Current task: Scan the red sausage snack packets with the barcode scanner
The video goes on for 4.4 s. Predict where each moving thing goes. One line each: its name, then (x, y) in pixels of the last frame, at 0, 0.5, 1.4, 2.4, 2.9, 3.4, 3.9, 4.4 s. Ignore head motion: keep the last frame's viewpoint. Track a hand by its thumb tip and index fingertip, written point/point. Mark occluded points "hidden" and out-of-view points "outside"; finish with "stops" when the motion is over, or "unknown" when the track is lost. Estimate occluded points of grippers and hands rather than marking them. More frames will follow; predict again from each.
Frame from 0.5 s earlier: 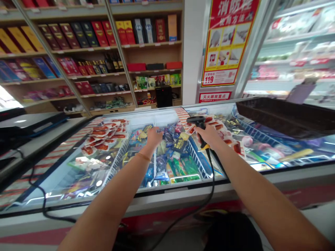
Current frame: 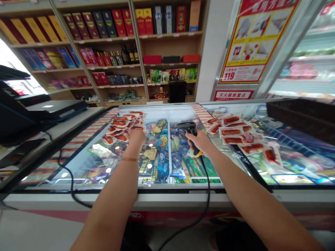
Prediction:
black handheld barcode scanner: (191, 132) (193, 132) (190, 132) (184, 137) (232, 126) (265, 130) (198, 122) (195, 130)
red sausage snack packet: (137, 128) (169, 132) (166, 126) (162, 125) (200, 123) (226, 121) hidden hidden
left hand: (142, 136)/(143, 135) (167, 133)/(167, 136) (159, 129)/(160, 130) (155, 128)/(156, 129) (193, 124)/(193, 125) (222, 124)/(222, 118) (143, 121)/(140, 118) unknown
right hand: (185, 135)/(189, 136) (187, 135)/(191, 135) (184, 137)/(187, 138) (180, 144)/(182, 144) (224, 131)/(227, 133) (253, 132)/(258, 136) (192, 126)/(196, 127) (189, 133)/(191, 134)

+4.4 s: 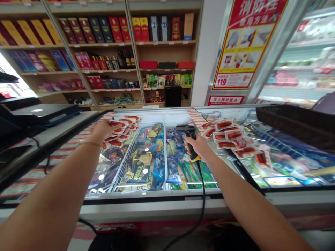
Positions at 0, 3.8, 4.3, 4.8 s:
black handheld barcode scanner: (190, 135) (255, 131) (215, 129) (188, 137)
right hand: (184, 138)/(187, 139) (243, 134)/(249, 136) (208, 133)/(212, 135) (183, 141)/(186, 142)

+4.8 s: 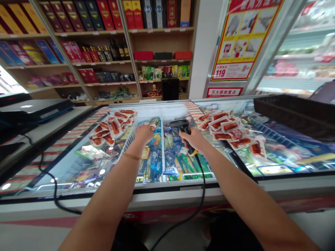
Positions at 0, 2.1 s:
black handheld barcode scanner: (184, 130) (179, 136)
right hand: (178, 134)/(181, 135) (175, 143)/(177, 142)

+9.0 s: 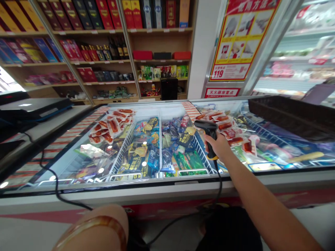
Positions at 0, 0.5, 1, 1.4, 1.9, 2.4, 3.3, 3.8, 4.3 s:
black handheld barcode scanner: (209, 132) (211, 131) (210, 132) (209, 132) (208, 132) (190, 122) (177, 136) (178, 136) (192, 129)
red sausage snack packet: (114, 126) (114, 126) (114, 126) (124, 124) (134, 123) (160, 120) (161, 121) (161, 120) (170, 122)
right hand: (202, 136)/(207, 137) (203, 136)/(207, 138) (203, 135)/(207, 137) (202, 136)/(206, 138) (202, 136)/(206, 138) (183, 128)/(188, 129) (174, 144)/(177, 145) (174, 145)/(178, 145) (188, 136)/(191, 137)

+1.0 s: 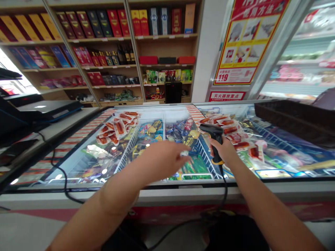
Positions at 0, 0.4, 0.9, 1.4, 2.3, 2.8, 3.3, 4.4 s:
black handheld barcode scanner: (216, 135) (214, 135) (213, 136) (195, 126) (182, 139) (182, 139) (197, 133) (246, 127)
red sausage snack packet: (120, 128) (129, 126) (140, 125) (165, 123) (165, 123) (165, 123) (176, 125) (208, 120)
left hand: (178, 151)/(176, 148) (130, 127)/(119, 120) (138, 119)/(135, 122) (159, 125)/(160, 126) (159, 124)/(161, 124) (159, 124)/(160, 123) (170, 124)/(170, 125) (207, 125)/(205, 120)
right hand: (208, 139)/(212, 141) (207, 139)/(211, 141) (207, 139)/(211, 142) (188, 131)/(193, 132) (178, 147)/(182, 148) (179, 148)/(182, 148) (192, 140)/(196, 140) (235, 130)/(241, 132)

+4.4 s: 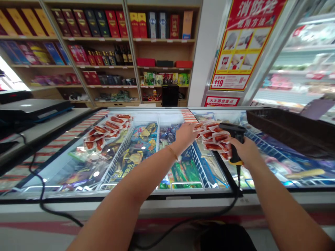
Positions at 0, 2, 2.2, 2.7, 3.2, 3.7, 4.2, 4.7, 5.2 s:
black handheld barcode scanner: (236, 136) (177, 138) (174, 139) (169, 143) (167, 144) (169, 143) (186, 134) (251, 134) (244, 137)
red sausage snack packet: hidden (156, 132) (156, 132) (156, 131) (156, 130) (155, 130) (169, 134) (217, 130) (221, 136)
left hand: (199, 131)/(197, 126) (151, 132)/(149, 133) (151, 132)/(149, 132) (149, 131)/(148, 131) (148, 130)/(147, 131) (148, 131)/(147, 131) (162, 133)/(161, 133) (213, 131)/(213, 132) (217, 143)/(215, 139)
right hand: (226, 138)/(231, 140) (171, 142)/(175, 142) (169, 144)/(172, 144) (165, 150)/(168, 149) (163, 152)/(167, 151) (165, 150)/(168, 150) (181, 141)/(184, 141) (238, 136)/(243, 139) (233, 139)/(239, 142)

